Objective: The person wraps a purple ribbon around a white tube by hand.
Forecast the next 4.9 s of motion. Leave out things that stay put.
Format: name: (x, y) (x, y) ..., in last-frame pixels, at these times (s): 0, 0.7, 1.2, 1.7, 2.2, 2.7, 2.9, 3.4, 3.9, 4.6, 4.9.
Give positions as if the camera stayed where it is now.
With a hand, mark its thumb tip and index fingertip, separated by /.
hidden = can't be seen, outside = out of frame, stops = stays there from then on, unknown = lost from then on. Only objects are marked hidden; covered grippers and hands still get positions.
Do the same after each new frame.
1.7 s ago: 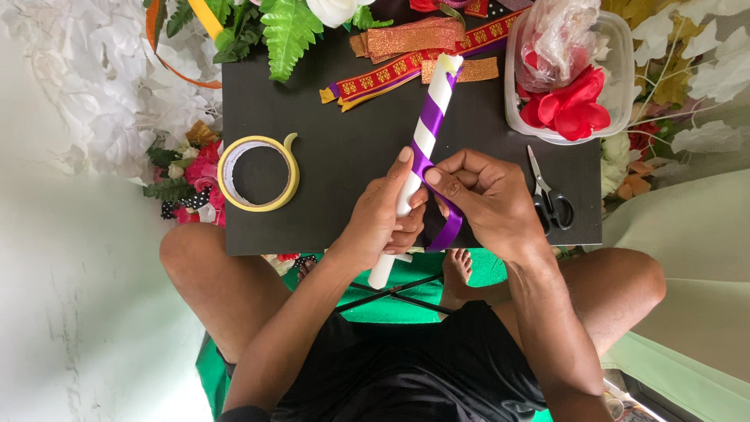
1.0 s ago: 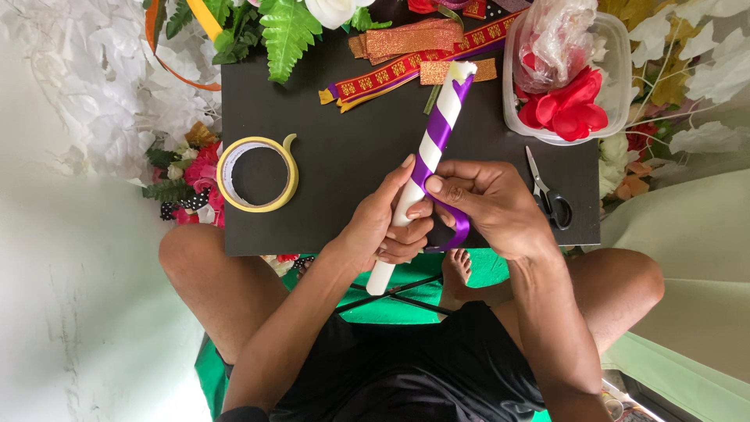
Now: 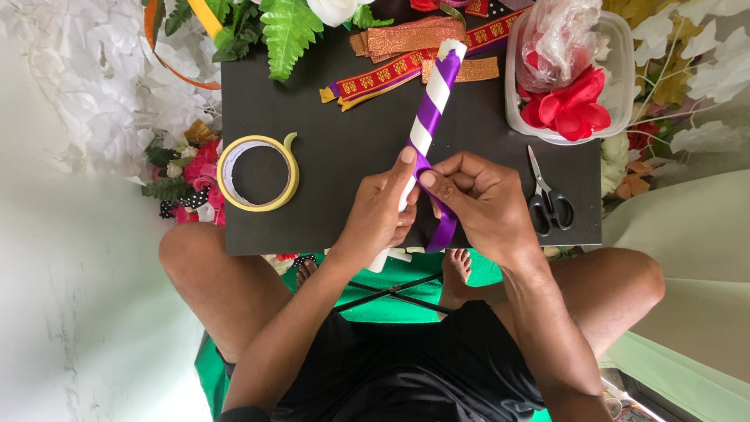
white tube: (415, 159) (417, 163) (424, 170) (429, 159) (418, 155) (421, 157) (425, 158) (437, 151) (432, 145) (421, 142) (427, 145)
left hand: (410, 149)/(414, 204) (404, 145)/(412, 205) (408, 150)/(419, 216) (421, 161)/(426, 212) (406, 145)/(415, 206) (401, 146)/(411, 211) (401, 150)/(411, 214) (417, 159)/(434, 213) (419, 160)/(423, 214) (400, 145)/(409, 208) (397, 147)/(407, 213)

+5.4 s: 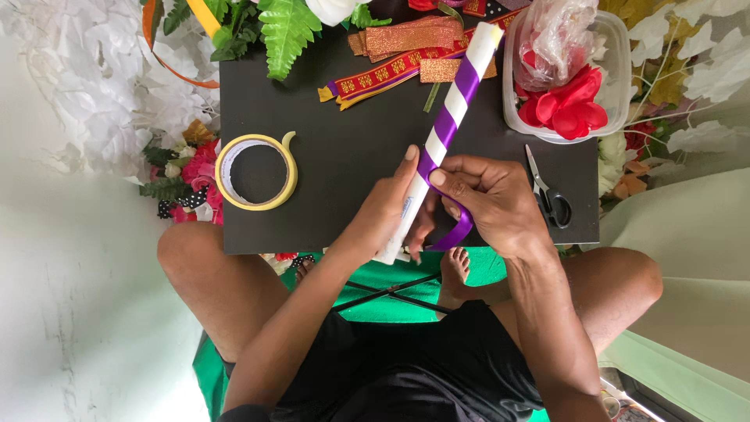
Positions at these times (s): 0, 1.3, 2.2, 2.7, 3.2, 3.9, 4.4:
white tube: (437, 144) (428, 133) (445, 128) (428, 122) (434, 122) (460, 115) (434, 105)
left hand: (410, 149)/(434, 212) (405, 146)/(412, 209) (423, 163)/(427, 214) (407, 147)/(414, 206) (402, 150)/(410, 212) (419, 154)/(441, 207) (409, 157)/(421, 206)

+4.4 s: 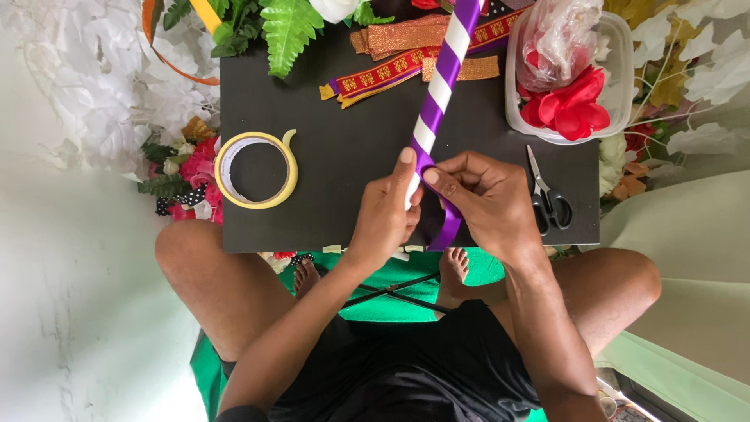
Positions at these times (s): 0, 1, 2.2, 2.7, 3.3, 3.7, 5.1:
white tube: (435, 103) (448, 108) (442, 101) (441, 103) (450, 106) (443, 120) (348, 99)
purple satin ribbon: (423, 157) (424, 167) (424, 161) (423, 162) (426, 167) (434, 152) (377, 130)
left hand: (409, 155)/(420, 205) (407, 150)/(413, 212) (410, 150)/(410, 207) (406, 146)/(408, 206) (406, 150)/(410, 212) (435, 181)/(431, 168) (401, 153)/(400, 138)
right hand: (425, 173)/(420, 171) (430, 181)/(420, 174) (432, 177)/(431, 184) (429, 178)/(429, 186) (428, 182)/(420, 180) (432, 197)/(422, 192) (425, 163)/(399, 181)

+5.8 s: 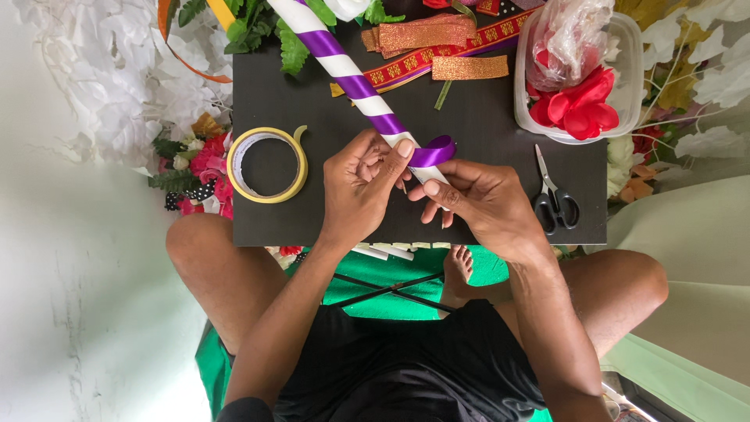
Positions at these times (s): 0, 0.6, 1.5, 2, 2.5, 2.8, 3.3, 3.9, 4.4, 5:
white tube: (363, 96) (378, 96) (364, 145) (373, 161) (379, 168) (400, 188) (400, 191) (395, 190) (401, 198) (428, 216)
purple satin ribbon: (388, 124) (400, 134) (373, 215) (382, 211) (358, 218) (414, 215) (454, 201) (500, 213) (452, 251) (456, 191)
left hand: (410, 148)/(409, 138) (421, 160)/(419, 151) (379, 133)/(379, 132) (353, 120)/(397, 125) (350, 121)/(393, 136) (390, 139)/(414, 149) (400, 149)/(425, 165) (390, 140)/(420, 160) (414, 162)/(425, 175) (459, 218)/(455, 202)
right hand: (426, 187)/(415, 175) (439, 184)/(463, 145) (389, 236)/(380, 234) (407, 267)/(416, 293) (396, 300)/(401, 316) (476, 272)/(450, 278) (541, 248)/(514, 261) (643, 274)/(613, 285) (544, 281)/(520, 268) (455, 179)/(457, 165)

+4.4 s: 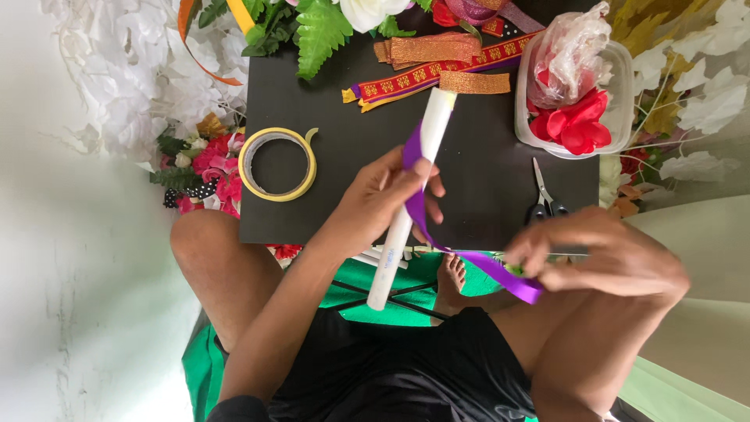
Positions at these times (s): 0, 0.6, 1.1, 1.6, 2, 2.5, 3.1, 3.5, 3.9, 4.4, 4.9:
white tube: (410, 199) (434, 219) (428, 213) (413, 224) (413, 217) (403, 228) (405, 232) (406, 237) (415, 237) (414, 220) (419, 226)
purple satin ribbon: (457, 252) (462, 196) (446, 225) (456, 216) (455, 222) (446, 230) (445, 233) (447, 235) (456, 240) (453, 237) (446, 171)
left hand: (425, 165)/(433, 178) (465, 220)/(460, 206) (462, 201)/(451, 195) (461, 207)/(439, 203) (457, 203)/(455, 189) (443, 175)/(443, 217) (434, 159)/(440, 213) (434, 157)/(438, 214) (439, 162)/(454, 222) (434, 161)/(435, 216) (425, 154)/(430, 215)
right hand: (546, 282)/(521, 270) (461, 184)/(463, 171) (474, 181)/(464, 169) (466, 185)/(458, 171) (463, 177)/(465, 178) (446, 189)/(453, 196) (444, 188)/(447, 193) (447, 187)/(447, 180) (460, 181)/(450, 196) (454, 183)/(449, 191) (452, 182)/(451, 191)

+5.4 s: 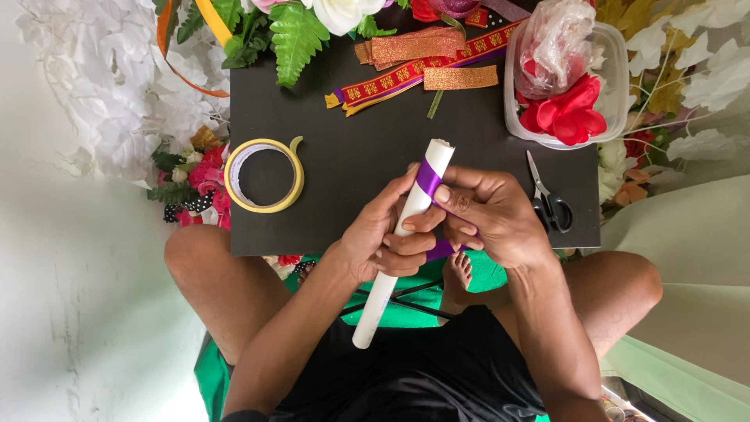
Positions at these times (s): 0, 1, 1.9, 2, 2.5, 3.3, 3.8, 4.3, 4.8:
white tube: (401, 243) (406, 223) (403, 236) (404, 237) (414, 211) (412, 215) (411, 216) (417, 217) (415, 205)
purple satin ribbon: (429, 181) (428, 173) (440, 211) (443, 212) (440, 166) (448, 203) stops
left hand: (411, 167)/(408, 227) (410, 156)/(421, 211) (405, 161)/(410, 223) (409, 161)/(414, 225) (428, 168)/(430, 221) (414, 155)/(421, 219) (412, 156)/(420, 218) (419, 159)/(430, 225) (421, 163)/(429, 217)

